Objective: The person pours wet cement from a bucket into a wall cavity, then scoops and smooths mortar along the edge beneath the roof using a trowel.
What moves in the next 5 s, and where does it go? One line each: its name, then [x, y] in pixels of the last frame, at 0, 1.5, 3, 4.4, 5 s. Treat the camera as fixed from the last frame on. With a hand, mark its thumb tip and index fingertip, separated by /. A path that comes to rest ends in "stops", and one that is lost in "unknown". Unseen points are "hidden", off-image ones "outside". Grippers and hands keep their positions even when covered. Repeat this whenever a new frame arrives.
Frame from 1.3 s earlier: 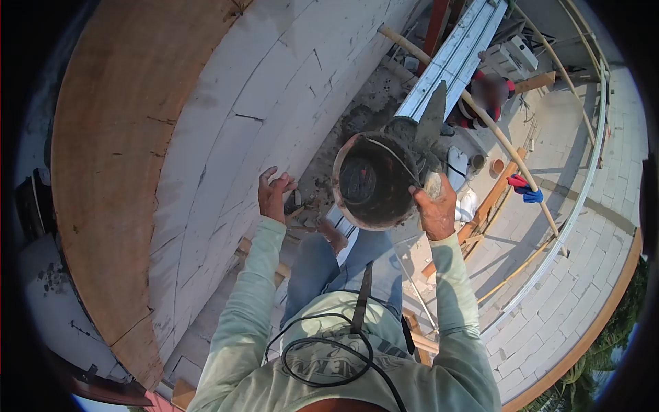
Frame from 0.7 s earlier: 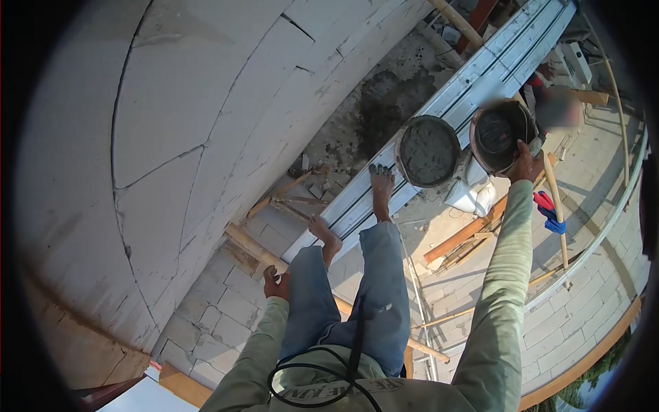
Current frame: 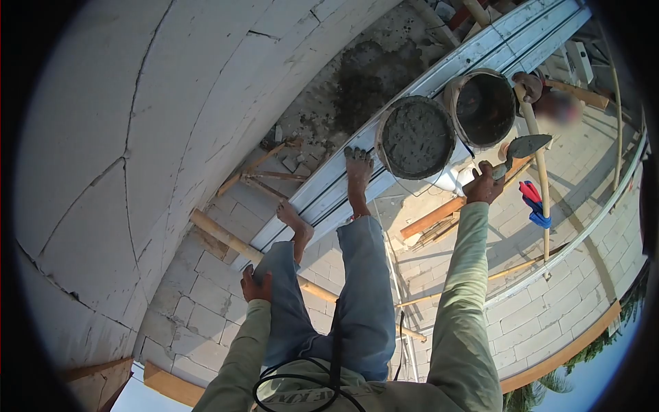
reddish bucket of wet cement: [415, 138] [378, 310] [227, 336] [176, 384] outside
pointed trowel with wooden handle: [517, 152] [458, 327] [223, 377] outside hidden
left hand: [270, 271]/[250, 263] [128, 348]/[132, 334] [104, 377]/[112, 353] [193, 341]/[190, 332] [157, 404]/[147, 400]
right hand: [485, 162]/[492, 160] [437, 314]/[431, 304] [228, 360]/[234, 348] outside unknown

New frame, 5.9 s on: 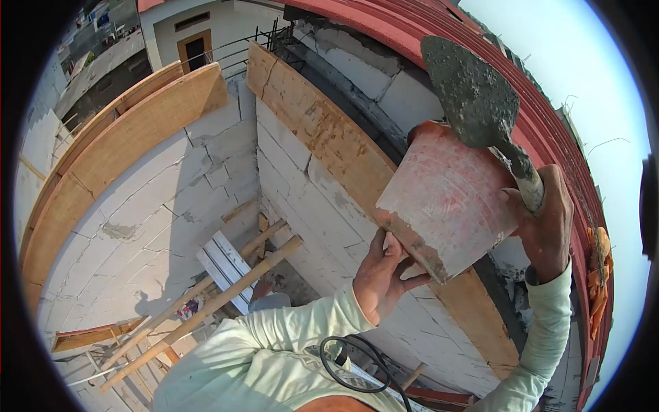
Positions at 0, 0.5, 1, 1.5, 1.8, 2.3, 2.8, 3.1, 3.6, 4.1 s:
reddish bucket of wet cement: [451, 201] [454, 195] [463, 192] [458, 191] [469, 194] [471, 188] [466, 195] [471, 190] [464, 199] [457, 197]
pointed trowel with wooden handle: [484, 115] [518, 104] [533, 96] [530, 84] [540, 74] [544, 66] [544, 72] [549, 71] [558, 94] [550, 91]
left hand: [391, 231]/[402, 218] [362, 199]/[389, 202] [386, 200]/[421, 203] [386, 195]/[429, 198] unknown
right hand: [502, 193]/[531, 181] [515, 162]/[538, 159] [526, 150]/[547, 155] [531, 134]/[550, 144] [533, 130]/[552, 140] [539, 121]/[560, 134] [540, 122]/[555, 136] [549, 129]/[567, 138] [544, 149]/[565, 162] [540, 174]/[573, 190]

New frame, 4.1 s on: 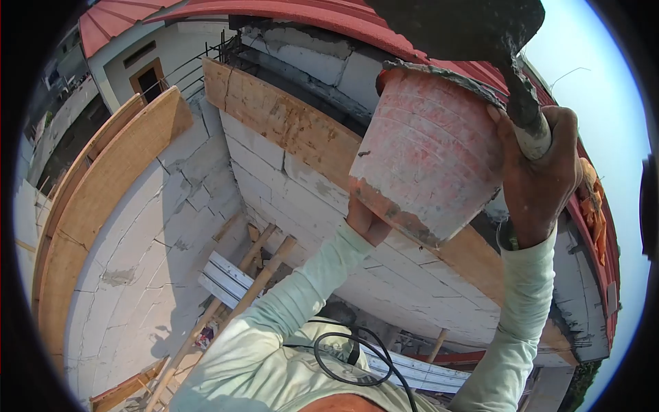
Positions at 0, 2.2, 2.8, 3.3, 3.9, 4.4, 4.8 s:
reddish bucket of wet cement: [430, 152] [303, 268] [302, 271] [289, 286] [292, 293] [291, 300] [289, 290]
pointed trowel with wooden handle: [492, 36] [262, 260] [333, 284] [319, 285] [312, 290] [314, 300] [311, 297]
left hand: [359, 172]/[395, 172] [266, 282]/[262, 284] [272, 280]/[269, 281] [265, 298]/[261, 296] [278, 304]/[272, 302] [275, 309]/[272, 310] [273, 301]/[272, 300]
right hand: [501, 112]/[536, 118] [301, 291]/[315, 273] [354, 276]/[354, 269] [336, 282]/[337, 279] [321, 290]/[322, 287] [322, 305]/[322, 296] [319, 302]/[317, 292]

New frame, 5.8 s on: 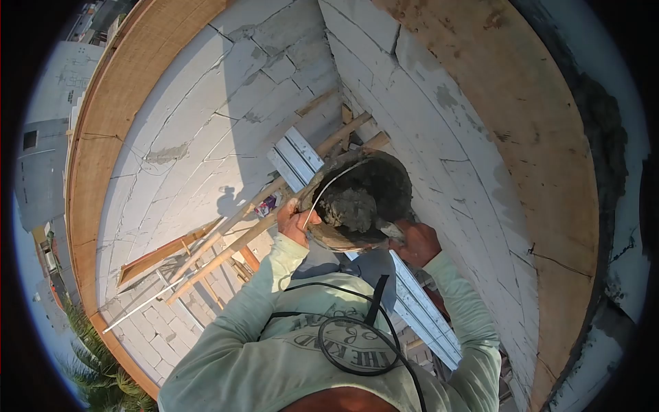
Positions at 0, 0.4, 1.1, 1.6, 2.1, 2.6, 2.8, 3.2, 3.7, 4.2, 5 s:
reddish bucket of wet cement: [358, 200] [355, 189] [327, 151] [301, 142] [297, 134] [300, 134] [298, 133] [298, 135] [291, 135] [298, 133] [329, 126]
pointed trowel with wooden handle: [367, 217] [435, 222] hidden [626, 248] [626, 236] [625, 217] [643, 229] [635, 180] [639, 190] hidden hidden
left hand: [310, 223]/[313, 216] [305, 203]/[296, 199] [272, 166]/[263, 166] [250, 155]/[245, 152] [247, 146]/[243, 143] [250, 145]/[249, 143] [250, 148]/[248, 147] [246, 148]/[241, 145] [240, 152]/[237, 150] [246, 146]/[243, 144] [269, 135]/[268, 132]
right hand: [393, 240]/[398, 225] [468, 280]/[481, 250] unknown

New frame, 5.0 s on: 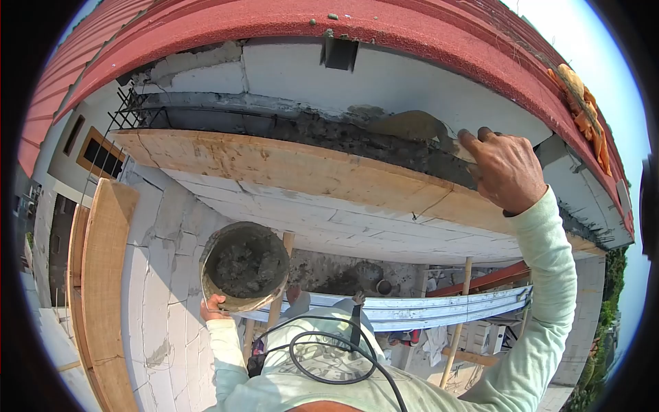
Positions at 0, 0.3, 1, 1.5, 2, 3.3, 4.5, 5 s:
reddish bucket of wet cement: [244, 266] [249, 262] [263, 263] [276, 274] [287, 276] [302, 309] [301, 293] [300, 283]
pointed trowel with wooden handle: [422, 131] [436, 143] [324, 239] [312, 285] [317, 276] [324, 307] [312, 298] [350, 268]
left hand: [218, 296]/[215, 294] [221, 292]/[218, 289] [237, 288]/[236, 292] [259, 296]/[256, 293] [274, 299]/[270, 299] [291, 328]/[284, 323] [282, 324]/[279, 324] [276, 312]/[272, 314]
right hand: [483, 167]/[470, 141] [496, 168]/[481, 144] [373, 255]/[367, 239] [320, 285]/[323, 278] [329, 266]/[329, 260] [335, 306]/[334, 302] [340, 295]/[332, 285] [396, 271]/[386, 253]

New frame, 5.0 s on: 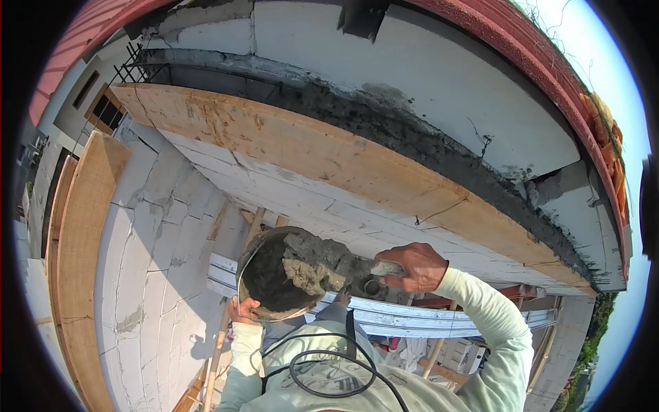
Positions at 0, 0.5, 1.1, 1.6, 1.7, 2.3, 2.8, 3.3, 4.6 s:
reddish bucket of wet cement: [282, 273] [283, 267] [251, 269] [231, 288] [228, 292] [218, 294] [217, 298] [217, 293] [217, 291]
pointed trowel with wooden handle: [338, 268] [430, 118] [420, 127] [495, 143] [481, 157] [413, 138] [410, 132] [393, 127] [392, 77]
left hand: [252, 299]/[247, 300] [251, 295]/[247, 295] [224, 298]/[219, 296] [215, 318]/[213, 317] [213, 321]/[212, 323] [204, 326]/[205, 328] [204, 328]/[205, 329] [204, 326]/[204, 327] [203, 326]/[201, 323]
right hand: [389, 279]/[381, 256] [487, 170]/[492, 133] [470, 160]/[479, 141] [531, 188]/[536, 157] [520, 193]/[520, 161] [450, 164]/[444, 138] [455, 157]/[447, 129] [446, 161]/[443, 126] [448, 130]/[440, 95]

